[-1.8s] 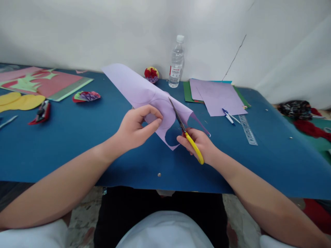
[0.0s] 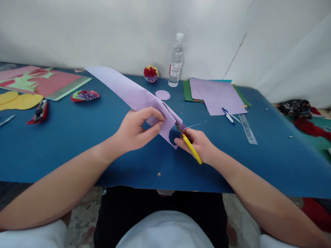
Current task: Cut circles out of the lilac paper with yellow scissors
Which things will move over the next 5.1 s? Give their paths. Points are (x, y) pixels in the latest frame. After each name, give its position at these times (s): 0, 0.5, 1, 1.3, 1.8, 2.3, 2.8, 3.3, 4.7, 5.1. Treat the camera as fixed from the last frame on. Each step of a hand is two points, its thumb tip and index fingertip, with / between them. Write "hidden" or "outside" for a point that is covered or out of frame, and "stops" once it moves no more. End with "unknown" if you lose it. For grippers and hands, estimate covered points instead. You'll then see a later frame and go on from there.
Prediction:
lilac paper sheet with drawn circles: (142, 99) (139, 100) (139, 104) (139, 106) (138, 106) (139, 108) stops
left hand: (161, 122)/(161, 123) (161, 124)/(163, 124) (163, 131)/(168, 129) (163, 132)/(167, 130) (162, 131)/(167, 130) (163, 132)/(168, 131) stops

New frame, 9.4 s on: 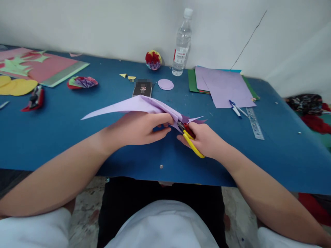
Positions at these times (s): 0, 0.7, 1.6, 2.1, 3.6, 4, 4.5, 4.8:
lilac paper sheet with drawn circles: (143, 104) (144, 107) (145, 85) (151, 85) (157, 83) stops
yellow and red handled scissors: (185, 132) (185, 132) (190, 126) stops
left hand: (167, 130)/(169, 128) (169, 133)/(172, 131) (169, 116)/(171, 114) (165, 108)/(156, 117) (167, 109)/(144, 113) (164, 110)/(141, 111) (160, 111)/(137, 110) (155, 111)/(146, 106)
right hand: (178, 138)/(189, 137) (178, 139)/(190, 136) (177, 128)/(191, 134) (180, 128)/(187, 134) (183, 128)/(192, 139) (183, 128)/(195, 140) (181, 131)/(193, 140) (182, 131)/(194, 141)

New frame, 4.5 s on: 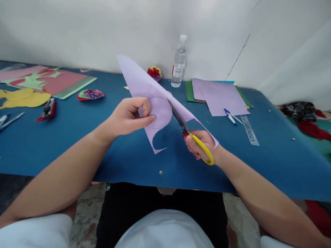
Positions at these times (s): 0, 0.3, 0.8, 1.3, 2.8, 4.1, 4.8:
lilac paper sheet with drawn circles: (157, 98) (156, 97) (161, 99) (162, 99) (167, 95) (170, 97) (166, 104)
yellow and red handled scissors: (189, 132) (188, 132) (187, 134) (187, 137) (184, 138) (185, 138) (184, 140)
left hand: (160, 120)/(140, 120) (156, 120)/(148, 116) (157, 111)/(155, 95) (156, 114)/(158, 92) (157, 120)/(161, 90) (156, 122)/(162, 92) (151, 125)/(163, 97)
right hand: (178, 138)/(191, 146) (179, 137)/(191, 147) (180, 138)/(188, 146) (181, 140)/(190, 151) (180, 140)/(186, 150) (180, 142)/(188, 151) (177, 146)/(188, 153)

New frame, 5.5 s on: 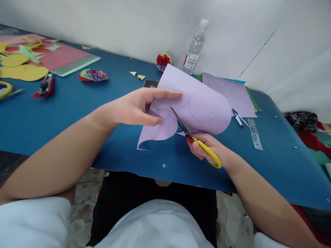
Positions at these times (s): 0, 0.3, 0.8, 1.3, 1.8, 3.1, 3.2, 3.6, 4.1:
lilac paper sheet with drawn circles: (185, 105) (185, 105) (185, 108) (185, 111) (183, 109) (202, 86) (198, 87) (189, 88) (185, 100)
yellow and red handled scissors: (193, 138) (193, 139) (192, 140) (193, 143) (192, 142) (212, 124) (211, 125) (200, 129) (202, 135)
left hand: (165, 124)/(181, 97) (165, 124)/(182, 98) (160, 127)/(184, 105) (153, 129)/(182, 109) (157, 128)/(181, 106) (175, 111)/(164, 107) (173, 107)/(163, 104) (171, 89)/(163, 100) (172, 102)/(159, 109)
right hand: (190, 143)/(195, 151) (190, 144)/(196, 152) (188, 146)/(195, 153) (192, 148)/(199, 156) (191, 148)/(198, 155) (211, 128)/(204, 138) (209, 129)/(202, 138) (192, 134)/(198, 140) (196, 141)/(195, 143)

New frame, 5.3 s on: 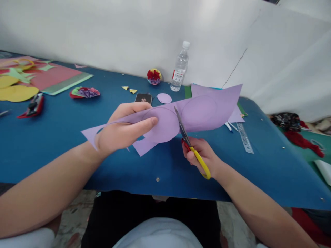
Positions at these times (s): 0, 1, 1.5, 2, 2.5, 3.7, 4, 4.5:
lilac paper sheet with drawn circles: (172, 118) (171, 119) (171, 119) (171, 120) (177, 118) (177, 122) stops
left hand: (159, 121)/(146, 128) (156, 118)/(144, 126) (159, 115)/(142, 123) (156, 113)/(144, 122) (170, 124)/(162, 123) (170, 131)/(168, 135) (170, 135)/(165, 144) (171, 133)/(173, 135)
right hand: (183, 153)/(187, 155) (187, 153)/(190, 158) (185, 154)/(191, 158) (184, 154)/(190, 157) (187, 150)/(191, 156) (189, 151)/(178, 147) stops

